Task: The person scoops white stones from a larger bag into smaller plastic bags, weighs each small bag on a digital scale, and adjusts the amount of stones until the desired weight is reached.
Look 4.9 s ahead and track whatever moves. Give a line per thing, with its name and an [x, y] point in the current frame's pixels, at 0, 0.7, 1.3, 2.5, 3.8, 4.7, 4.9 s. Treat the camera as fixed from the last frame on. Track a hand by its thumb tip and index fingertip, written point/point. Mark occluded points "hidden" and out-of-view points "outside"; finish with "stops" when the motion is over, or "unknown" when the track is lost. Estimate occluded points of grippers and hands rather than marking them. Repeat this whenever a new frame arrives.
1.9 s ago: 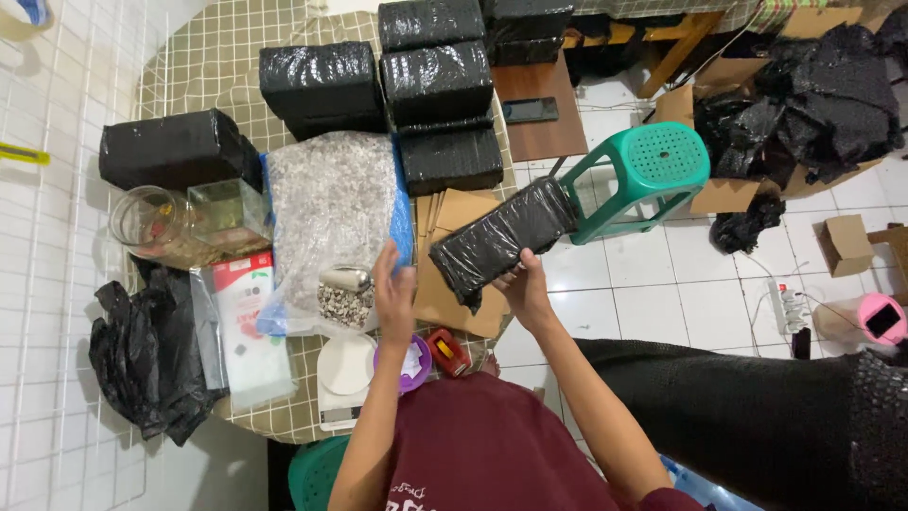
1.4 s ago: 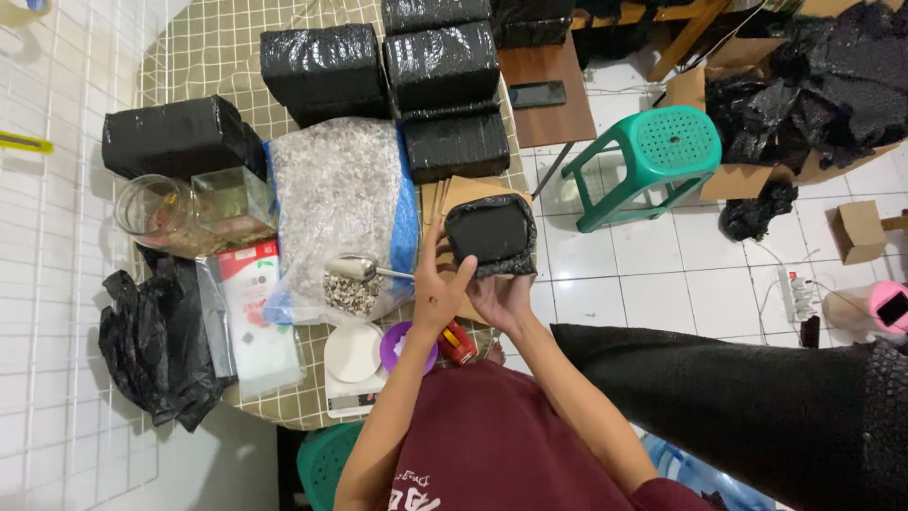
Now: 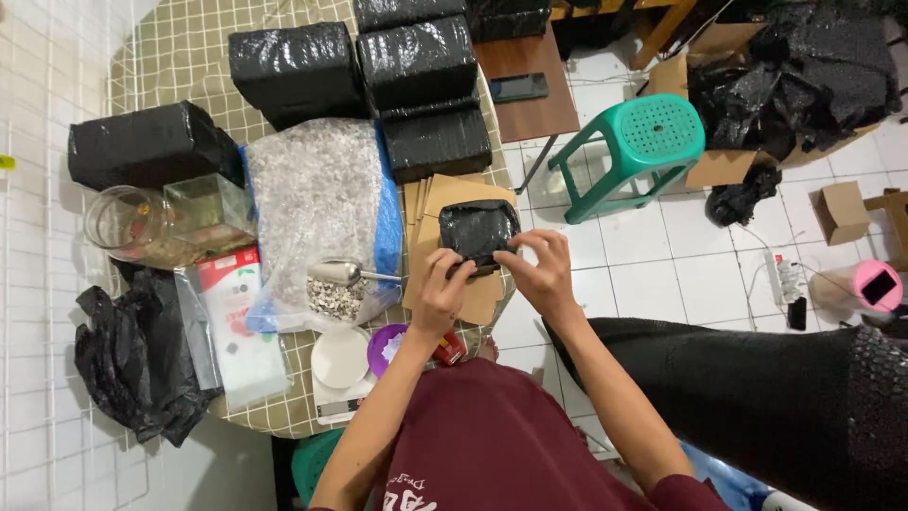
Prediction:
left hand: [470, 264]/[471, 263] [471, 265]/[460, 265] [462, 265]/[461, 263] [496, 260]/[479, 259] [510, 254]/[510, 243] [513, 253]/[510, 239] [515, 252]/[515, 235]
right hand: [503, 252]/[496, 256] [490, 266]/[496, 258] [509, 265]/[506, 259] [506, 259]/[528, 243] [527, 245]/[524, 246] [521, 250]/[522, 241] [520, 247]/[520, 240]

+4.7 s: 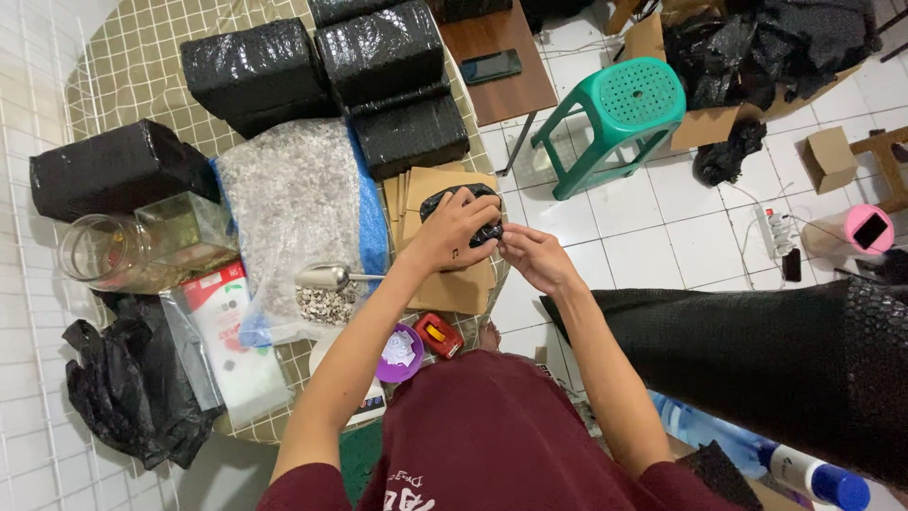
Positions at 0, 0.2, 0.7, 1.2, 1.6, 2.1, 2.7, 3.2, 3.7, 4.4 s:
right hand: [504, 236]/[504, 226] [502, 234]/[503, 226] [496, 210]/[497, 209] [498, 211]/[501, 203] [502, 207]/[497, 201] [504, 220]/[500, 218] [483, 214]/[489, 207] [490, 212]/[492, 215] [498, 211]/[500, 213] [483, 208]/[484, 201]

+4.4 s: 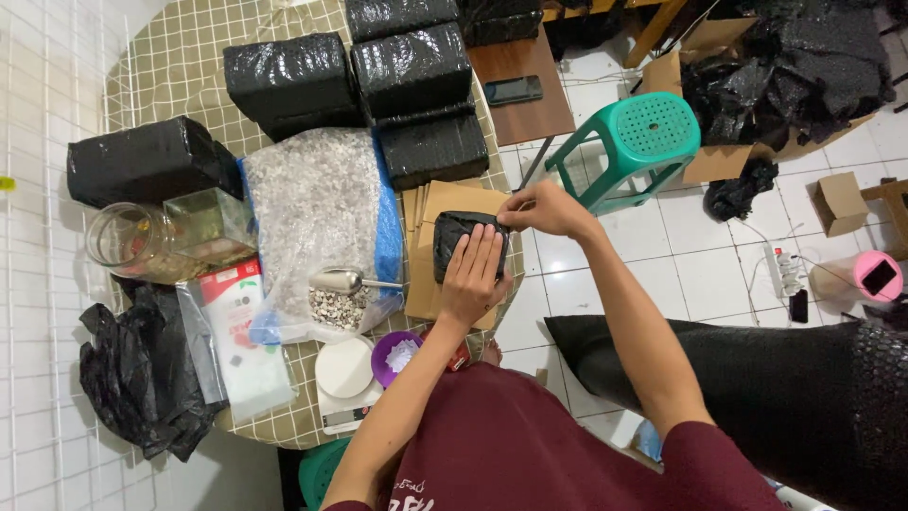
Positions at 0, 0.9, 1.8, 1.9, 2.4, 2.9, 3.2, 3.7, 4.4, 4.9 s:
black plastic-wrapped box: [470, 246] [468, 246] [465, 257] [467, 256] [461, 261] stops
left hand: [503, 264]/[502, 235] [501, 262]/[498, 233] [487, 253]/[416, 235] [510, 270]/[424, 222] [493, 286]/[421, 223] [492, 278]/[417, 223] [498, 281]/[421, 221] [490, 276]/[429, 229] [486, 281]/[461, 241] [483, 281]/[463, 241]
right hand: [500, 223]/[501, 217] [502, 214]/[501, 218] [495, 254]/[504, 269] [497, 264]/[500, 267] [487, 267]/[495, 265] [488, 261]/[488, 257] [493, 275]/[486, 258] [484, 244]/[490, 243] stops

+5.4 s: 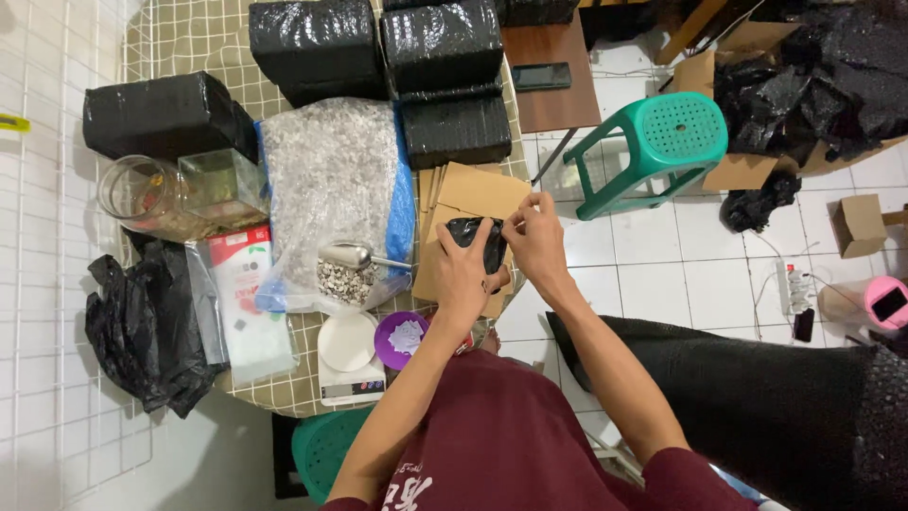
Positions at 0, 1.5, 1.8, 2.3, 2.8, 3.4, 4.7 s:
left hand: [499, 268]/[484, 222] [481, 277]/[490, 241] [482, 278]/[489, 234] [483, 279]/[479, 218] [480, 280]/[476, 224] [474, 281]/[469, 223] [474, 290]/[475, 231]
right hand: [508, 226]/[510, 229] [492, 248]/[491, 248] [491, 247]/[492, 247] [496, 245]/[500, 240] [482, 216]/[488, 216] stops

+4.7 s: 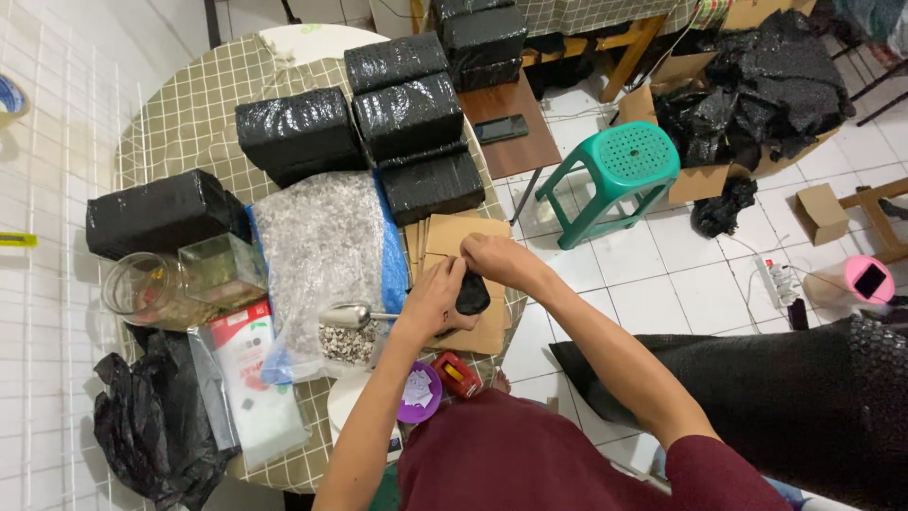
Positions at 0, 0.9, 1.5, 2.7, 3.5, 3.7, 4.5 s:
black plastic-wrapped box: [465, 292] [464, 295] [449, 302] [480, 289] [465, 260] [461, 273] [442, 244]
left hand: [473, 328]/[464, 273] [481, 322]/[472, 267] [476, 275]/[491, 270] [406, 239]/[424, 236] [400, 270]/[408, 262] [395, 268]/[412, 284] [389, 240]/[386, 262]
right hand: [464, 262]/[470, 255] [481, 289]/[479, 282] [484, 293]/[491, 286] [493, 300]/[551, 263] [519, 272]/[533, 275] [515, 274]/[527, 285] [488, 223]/[502, 232]

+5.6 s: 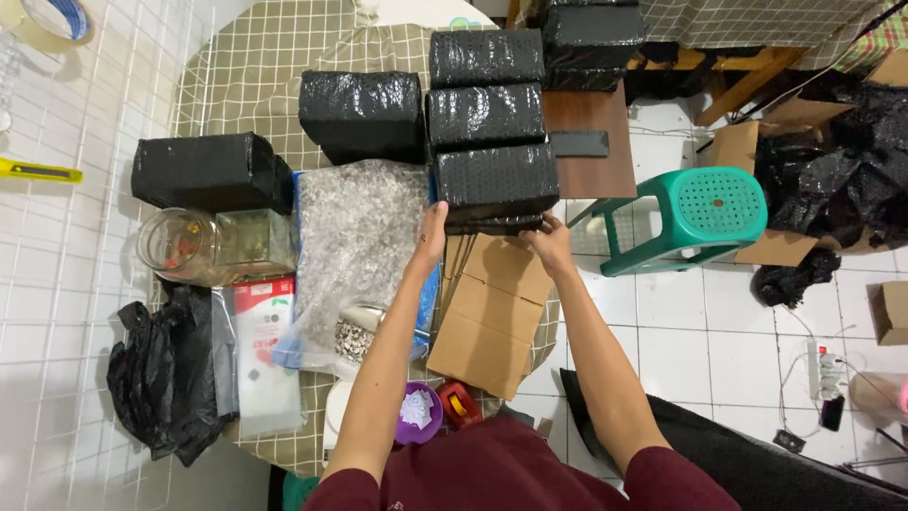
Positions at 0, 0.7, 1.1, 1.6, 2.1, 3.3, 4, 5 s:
stack of flattened cardboard boxes: [491, 309] [491, 309] [491, 309] [505, 302] [503, 295] [504, 292] [513, 290] [504, 295]
left hand: [446, 196]/[438, 202] [422, 187]/[436, 190] [420, 205]/[416, 205] [456, 326]/[444, 307] [474, 294]/[440, 292] [481, 324]/[452, 299] [476, 346]/[441, 303] [306, 405]/[299, 394]
right hand: [518, 231]/[541, 211] [530, 236]/[557, 201] [512, 260]/[553, 209] [504, 331]/[528, 323] [498, 329]/[527, 310] [495, 328]/[511, 313] [503, 329]/[517, 324] [522, 317]/[532, 308]

